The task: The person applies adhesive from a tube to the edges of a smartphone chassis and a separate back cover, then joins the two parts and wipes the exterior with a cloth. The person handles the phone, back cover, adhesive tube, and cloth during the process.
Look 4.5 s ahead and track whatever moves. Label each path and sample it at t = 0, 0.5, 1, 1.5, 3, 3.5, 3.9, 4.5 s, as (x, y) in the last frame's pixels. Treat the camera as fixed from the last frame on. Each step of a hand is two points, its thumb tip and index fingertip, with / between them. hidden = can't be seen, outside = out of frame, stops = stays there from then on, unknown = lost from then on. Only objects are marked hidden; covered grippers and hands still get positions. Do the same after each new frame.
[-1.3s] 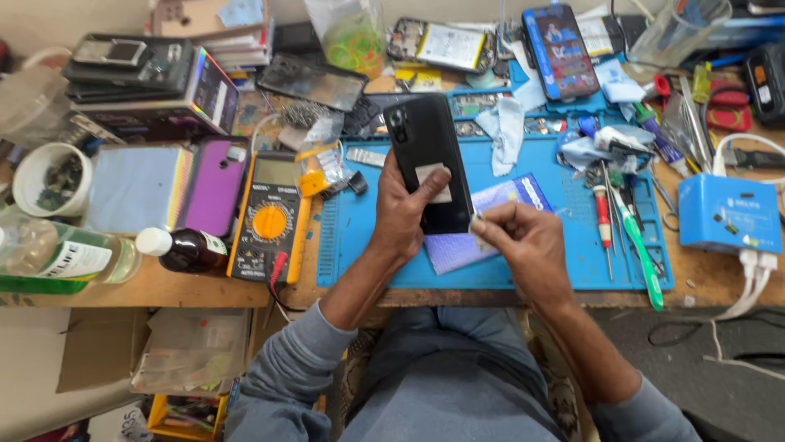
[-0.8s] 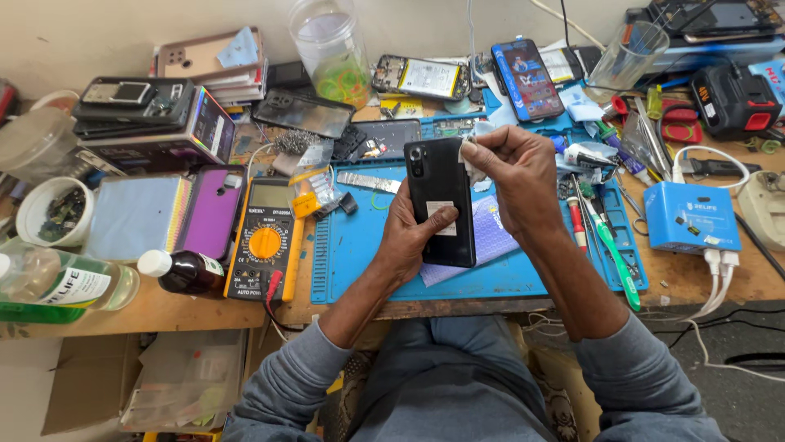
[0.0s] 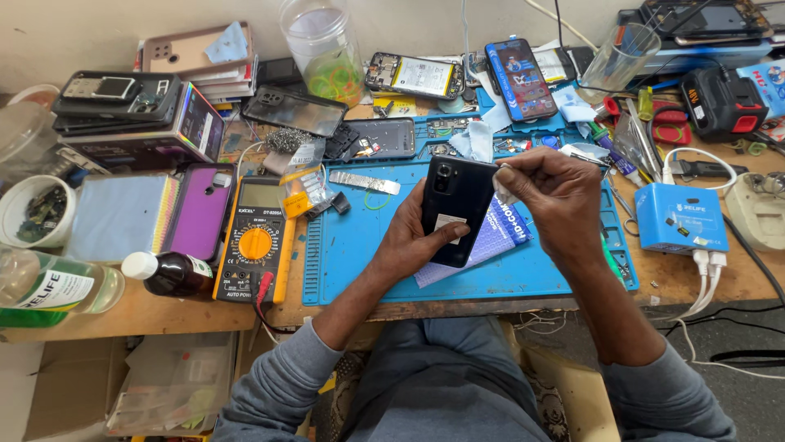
black smartphone: (455, 210) (466, 221) (486, 204) (469, 230) (459, 236) (452, 233) (435, 236) (426, 237)
small crumpled white cloth: (504, 188) (506, 199) (535, 206) (524, 235) (512, 233) (494, 230) (484, 229) (462, 236)
left hand: (466, 228)/(457, 183) (476, 241)/(468, 206) (456, 233)/(467, 190) (438, 239)/(435, 222) (455, 236)/(448, 229) (439, 236)/(441, 226) (432, 244)/(432, 233) (433, 242)/(433, 231)
right hand: (497, 174)/(500, 166) (493, 187)/(494, 181) (518, 194)/(521, 185) (516, 227)/(512, 217) (483, 232)/(500, 231) (471, 231)/(485, 220) (453, 235)/(461, 225) (429, 236)/(461, 226)

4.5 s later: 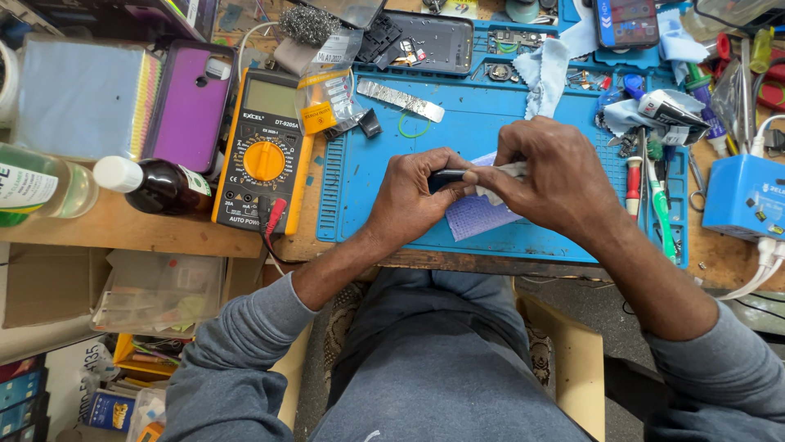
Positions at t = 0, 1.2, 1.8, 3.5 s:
black smartphone: (466, 178) (574, 122) (395, 148) (393, 179)
small crumpled white cloth: (499, 180) (605, 128) stops
left hand: (474, 186)/(476, 173) (529, 210)/(557, 164) (400, 145)/(405, 126) (402, 187)/(400, 167)
right hand: (470, 178)/(509, 171) (559, 163)/(541, 142) outside outside

